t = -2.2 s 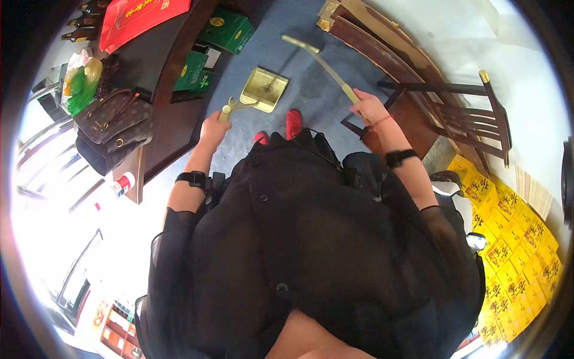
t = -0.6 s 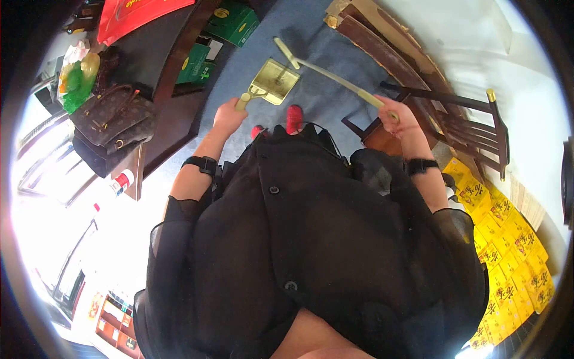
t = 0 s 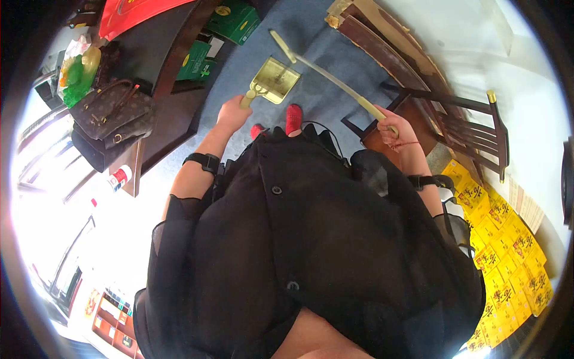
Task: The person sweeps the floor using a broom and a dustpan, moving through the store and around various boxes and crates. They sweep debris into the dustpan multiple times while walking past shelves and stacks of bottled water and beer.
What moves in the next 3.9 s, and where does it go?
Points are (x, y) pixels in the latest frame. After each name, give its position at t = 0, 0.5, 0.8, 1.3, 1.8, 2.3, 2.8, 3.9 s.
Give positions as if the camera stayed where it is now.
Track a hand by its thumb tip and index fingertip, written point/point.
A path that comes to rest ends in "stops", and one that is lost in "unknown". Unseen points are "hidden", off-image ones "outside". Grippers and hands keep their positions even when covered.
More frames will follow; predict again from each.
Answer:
pale yellow-green broom: (321, 70) (325, 74) (335, 70) (335, 67) (337, 69) (334, 71) (336, 72) (331, 22)
left hand: (249, 109)/(245, 101) (248, 114)/(244, 107) (248, 114)/(244, 106) (246, 114)/(242, 107) (248, 113)/(244, 106) (246, 113)/(241, 106) (245, 115)/(241, 108) (239, 116)/(234, 110)
right hand: (383, 120)/(374, 104) (379, 119)/(370, 107) (363, 112)/(361, 100) (369, 115)/(366, 101) (381, 118)/(374, 108) (377, 119)/(370, 109) (372, 112)/(366, 102) (345, 59)/(346, 43)

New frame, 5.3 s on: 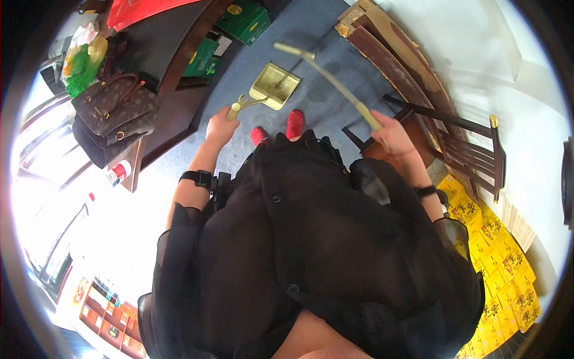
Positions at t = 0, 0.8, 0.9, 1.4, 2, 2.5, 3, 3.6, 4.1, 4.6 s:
pale yellow-green broom: (330, 78) (323, 67) (323, 48) (323, 51) (290, 87) (318, 48) (288, 101) (247, 124) (261, 99) (243, 138)
pale yellow-green long-handled dustpan: (274, 87) (256, 86) (256, 84) (245, 81) (243, 84) (246, 90) (239, 100) (207, 120) (202, 126) (200, 128)
left hand: (235, 120)/(231, 113) (223, 127)/(218, 121) (222, 124)/(217, 118) (220, 121)/(215, 112) (216, 118)/(211, 110) (212, 135)/(208, 127) (212, 143)/(208, 135) (188, 157)/(185, 149) (182, 161)/(180, 152) (182, 158)/(180, 149)
right hand: (373, 135)/(370, 115) (377, 109)/(373, 96) (359, 89)/(357, 76) (367, 89)/(362, 77) (348, 121)/(342, 104) (331, 81)/(333, 69) (337, 147)/(335, 130) (291, 159)/(290, 141) (274, 137)/(280, 119) (289, 195)/(289, 172)

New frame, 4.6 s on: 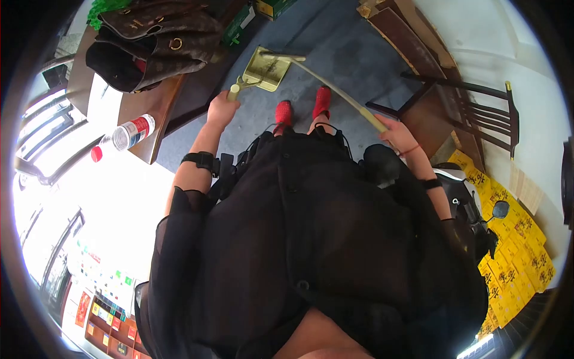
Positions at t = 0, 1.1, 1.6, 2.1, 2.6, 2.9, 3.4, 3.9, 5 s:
pale yellow-green broom: (324, 80) (353, 66) (336, 99) (329, 101) (327, 99) (334, 101) (359, 95) (369, 94) (357, 103)
pale yellow-green long-handled dustpan: (265, 70) (274, 77) (274, 84) (276, 85) (278, 85) (279, 84) (287, 80) (295, 75) (287, 87)
left hand: (238, 104)/(232, 97) (232, 118)/(228, 110) (232, 120)/(228, 112) (236, 116)/(232, 108) (237, 120)/(234, 113) (237, 121)/(234, 112) (243, 118)/(239, 110) (247, 106)/(243, 97) (245, 119)/(240, 110)
right hand: (381, 137)/(374, 116) (360, 109)/(362, 94) (373, 161)/(373, 143) (358, 157)/(355, 137) (351, 152)/(350, 134) (375, 159)/(372, 141) (392, 154)/(389, 139) (383, 145)/(381, 131) (388, 167)/(388, 152)

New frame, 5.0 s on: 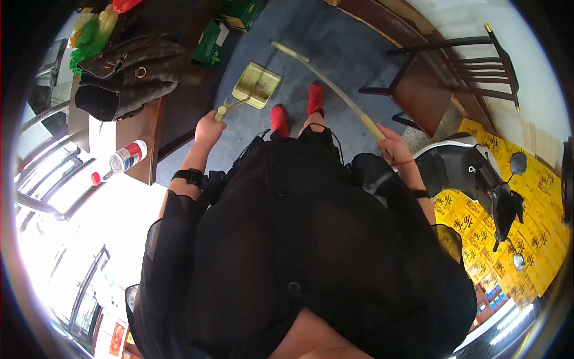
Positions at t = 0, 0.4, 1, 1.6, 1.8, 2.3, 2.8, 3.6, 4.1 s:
pale yellow-green broom: (329, 83) (315, 88) (336, 99) (281, 157) (285, 146) (229, 173) (240, 170) (250, 211) (319, 221)
pale yellow-green long-handled dustpan: (257, 86) (261, 90) (259, 121) (237, 149) (229, 155) (208, 181) (202, 189) (218, 187) (261, 196)
left hand: (223, 125)/(218, 118) (227, 128)/(223, 122) (221, 169)/(217, 164) (217, 194)/(214, 189) (207, 199)/(204, 195) (196, 218)/(192, 212) (192, 220)/(189, 214) (200, 216)/(197, 207) (227, 217)/(225, 207)
right hand: (379, 141)/(376, 125) (326, 126)/(326, 110) (361, 140)/(361, 122) (326, 187)/(319, 169) (329, 183)/(330, 161) (259, 201)/(256, 183) (280, 207)/(284, 187) (280, 242)/(280, 222) (323, 261)/(324, 249)

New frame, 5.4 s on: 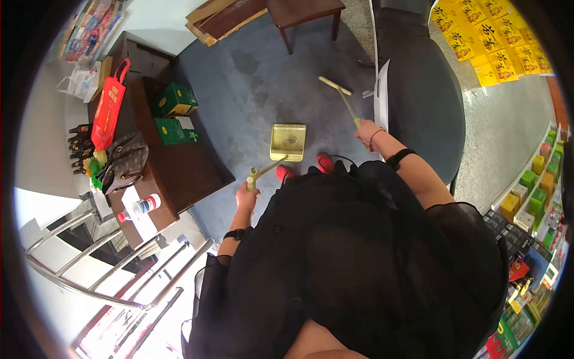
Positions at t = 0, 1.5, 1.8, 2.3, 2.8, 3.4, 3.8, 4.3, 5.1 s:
pale yellow-green broom: (346, 102) (326, 161) (328, 160) (317, 177) (285, 211) (288, 214) (289, 229) (309, 235) (299, 255)
pale yellow-green long-handled dustpan: (288, 143) (286, 162) (268, 174) (247, 202) (233, 219) (235, 226) (240, 233) (245, 258) (260, 265)
left hand: (257, 192)/(254, 187) (261, 201)/(257, 193) (250, 211)/(246, 204) (236, 234)/(233, 228) (232, 238)/(230, 231) (235, 242)/(233, 233) (242, 245)/(239, 238) (245, 271)/(243, 265) (253, 280)/(249, 273)
right hand: (355, 137)/(354, 128) (360, 187)/(352, 170) (367, 192)/(362, 173) (331, 202)/(331, 198) (326, 239)/(327, 219) (312, 236)/(315, 230) (328, 256)/(328, 238) (326, 251)/(328, 246) (335, 277)/(333, 262)

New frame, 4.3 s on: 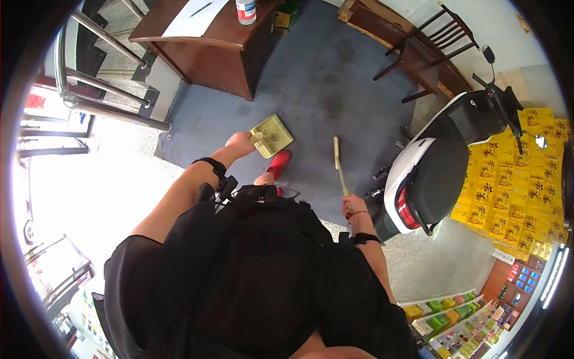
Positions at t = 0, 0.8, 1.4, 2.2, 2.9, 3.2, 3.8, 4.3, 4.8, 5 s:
pale yellow-green broom: (341, 172) (324, 180) (281, 183) (220, 156) (214, 132) (199, 145) (187, 114) (174, 157) (184, 147) (173, 179)
pale yellow-green long-handled dustpan: (271, 136) (264, 161) (246, 162) (186, 149) (177, 148) (170, 146) (165, 143) (160, 150) (162, 164) (163, 171)
left hand: (253, 149)/(252, 143) (236, 171)/(236, 161) (215, 177)/(215, 170) (161, 169)/(163, 163) (148, 170)/(150, 165) (144, 175)/(146, 170) (135, 176)/(135, 174) (137, 183)/(137, 180) (133, 194)/(133, 191) (135, 198)/(135, 195)
right hand: (342, 198)/(345, 196) (344, 224)/(346, 211) (300, 220)/(301, 215) (224, 188)/(228, 182) (217, 162)/(224, 154) (205, 181)/(211, 171) (192, 141)/(197, 135) (194, 183)/(199, 169) (189, 179)/(196, 164) (188, 209)/(192, 193)

